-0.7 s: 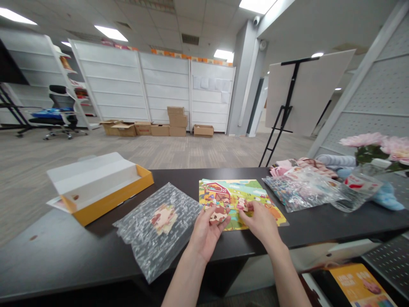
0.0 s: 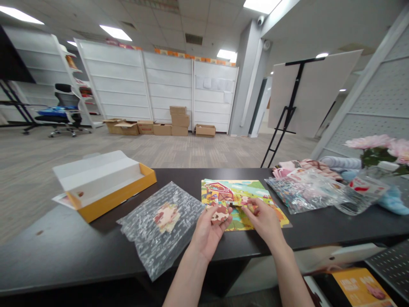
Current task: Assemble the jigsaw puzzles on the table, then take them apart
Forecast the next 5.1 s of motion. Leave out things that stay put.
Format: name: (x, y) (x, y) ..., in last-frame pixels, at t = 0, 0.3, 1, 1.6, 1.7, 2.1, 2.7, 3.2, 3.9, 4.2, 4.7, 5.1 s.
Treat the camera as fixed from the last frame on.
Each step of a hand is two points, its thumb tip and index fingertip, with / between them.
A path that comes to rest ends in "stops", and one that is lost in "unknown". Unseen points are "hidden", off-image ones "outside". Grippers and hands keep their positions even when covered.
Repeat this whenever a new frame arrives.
thick stack of jigsaw pieces: (220, 213) (220, 213) (220, 215) (224, 216) (224, 216) (223, 216) (224, 217) (221, 215) (225, 217) (227, 218) (226, 218) (223, 216)
farm animal jigsaw piece: (248, 205) (251, 205) (258, 205) (252, 208) (252, 208) (253, 204) (253, 203) (251, 205) (249, 199) (245, 204) hidden hidden
left hand: (219, 205)/(218, 205) (219, 205)/(219, 204) (220, 205)/(217, 205) (223, 206)/(224, 206) (223, 206)/(224, 206) (223, 207)/(223, 206) (223, 206)/(225, 206) (220, 204)/(223, 201) (226, 203)/(227, 205) (229, 205)/(229, 207) (226, 206)/(228, 203) (226, 212)/(223, 207)
right hand: (244, 207)/(247, 205) (247, 204)/(251, 208) (254, 206)/(254, 204) (247, 210)/(247, 205) (247, 210)/(247, 206) (252, 206)/(248, 200) (245, 203)/(249, 199) (244, 207)/(246, 201) (248, 201)/(251, 198) (243, 202)/(247, 201) (230, 209)/(230, 210) (263, 206)/(264, 200)

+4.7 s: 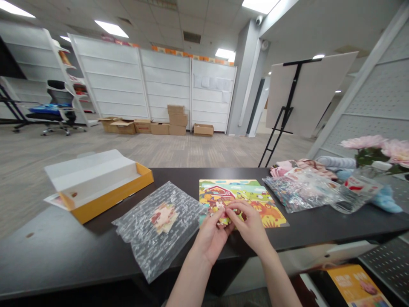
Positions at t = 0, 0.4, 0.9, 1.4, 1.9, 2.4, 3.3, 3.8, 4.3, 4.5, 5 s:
left hand: (225, 206)/(226, 203) (224, 212)/(221, 207) (225, 211)/(221, 205) (224, 210)/(219, 205) (220, 203)/(219, 201) (221, 211)/(215, 201) (222, 210)/(217, 203) stops
right hand: (229, 209)/(228, 209) (261, 205)/(262, 199) (261, 205)/(264, 201) (241, 207)/(242, 201) (242, 204)/(246, 206) (256, 203)/(261, 199) (264, 205)/(266, 201) (255, 206)/(258, 202) (257, 206)/(266, 201) (257, 206)/(266, 198) (262, 205)/(263, 198)

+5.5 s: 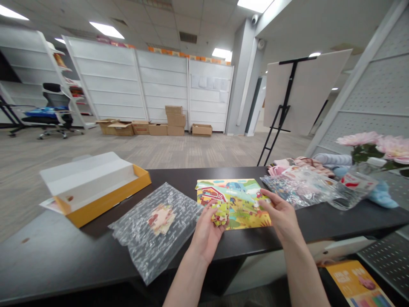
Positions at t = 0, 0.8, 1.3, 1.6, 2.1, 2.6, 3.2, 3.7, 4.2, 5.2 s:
farm jigsaw with red barn: (212, 194) (212, 194) (212, 194) (212, 194) (212, 196) (228, 204) stops
green jigsaw pieces: (262, 200) (230, 217) hidden hidden hidden hidden hidden hidden hidden hidden
left hand: (219, 207)/(215, 202) (219, 206)/(209, 196) (221, 202)/(217, 199) (221, 207)/(214, 199) (220, 210)/(212, 200) (221, 209)/(211, 199) (222, 213)/(215, 202) (222, 213)/(215, 201) (223, 203)/(218, 200) (209, 205)/(213, 199)
right hand: (258, 200)/(259, 191) (230, 212)/(232, 211) (228, 209)/(229, 208) (242, 204)/(241, 204) (247, 205)/(255, 198) (262, 207)/(266, 201) (264, 205)/(265, 198) (268, 197)/(270, 197) (226, 211)/(223, 211) (264, 204)/(264, 202)

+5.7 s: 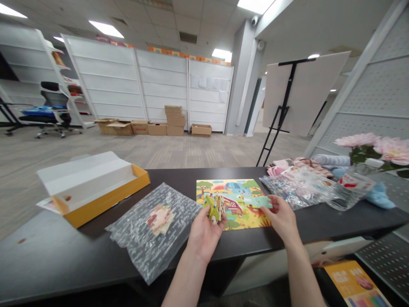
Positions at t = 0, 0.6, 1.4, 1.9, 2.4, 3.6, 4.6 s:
clear plastic zip bag: (155, 229) (155, 229) (155, 229) (155, 229) (155, 229) (155, 219) (154, 221)
sky-blue jigsaw pieces: (262, 203) (263, 201) (268, 201) (233, 205) (239, 202) (221, 202) hidden
left hand: (212, 205)/(213, 198) (218, 210)/(209, 197) (218, 207)/(212, 199) (219, 203)/(213, 198) (216, 203)/(210, 196) (168, 238)/(175, 224) (177, 216)/(184, 215)
right hand: (264, 205)/(267, 198) (266, 201)/(270, 197) (266, 200)/(272, 197) (229, 209)/(232, 202) (239, 201)/(238, 198) (225, 205)/(229, 195) (171, 224)/(170, 219)

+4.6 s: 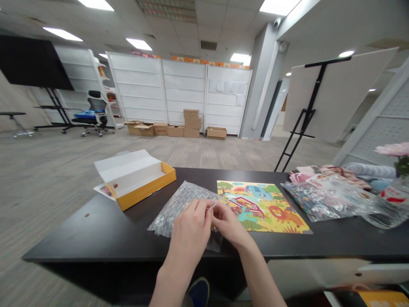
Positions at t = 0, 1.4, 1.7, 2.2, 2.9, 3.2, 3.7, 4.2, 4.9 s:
clear plastic zip bag: (186, 211) (194, 207) stops
farm jigsaw with red barn: (246, 206) (238, 206) (237, 207) (239, 206) (241, 206) (240, 207) (242, 207) (244, 205) (253, 208)
left hand: (206, 210)/(212, 209) (201, 208)/(206, 204) (247, 241)/(252, 236) (234, 236)/(229, 224) (232, 202)/(231, 198) (227, 199)/(228, 201) (224, 197)/(232, 202) (237, 201)/(241, 202) (239, 201)/(233, 205)
right hand: (202, 216)/(200, 211) (237, 208)/(232, 206) (238, 212)/(235, 205) (246, 213)/(244, 211) (247, 213)/(244, 213) (243, 213)/(242, 214) (248, 212)/(248, 214) (244, 207)/(246, 209) (267, 213)/(270, 208)

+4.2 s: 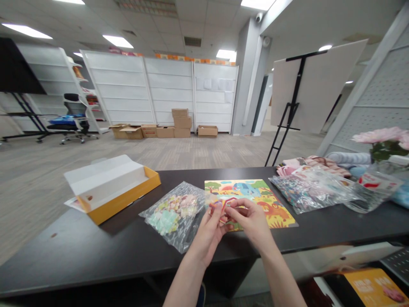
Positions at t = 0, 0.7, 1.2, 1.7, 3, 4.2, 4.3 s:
farm jigsaw with red barn: (232, 204) (243, 205) (250, 206) (249, 206) (243, 204) (238, 205) (239, 205)
left hand: (220, 203)/(226, 203) (223, 202)/(219, 206) (232, 209)/(228, 209) (227, 210)/(227, 208) stops
right hand: (227, 208)/(231, 209) (255, 210)/(258, 205) (259, 211)/(263, 203) (263, 205)/(261, 201) (253, 206)/(256, 199) (241, 209)/(239, 199) (241, 210)/(239, 201)

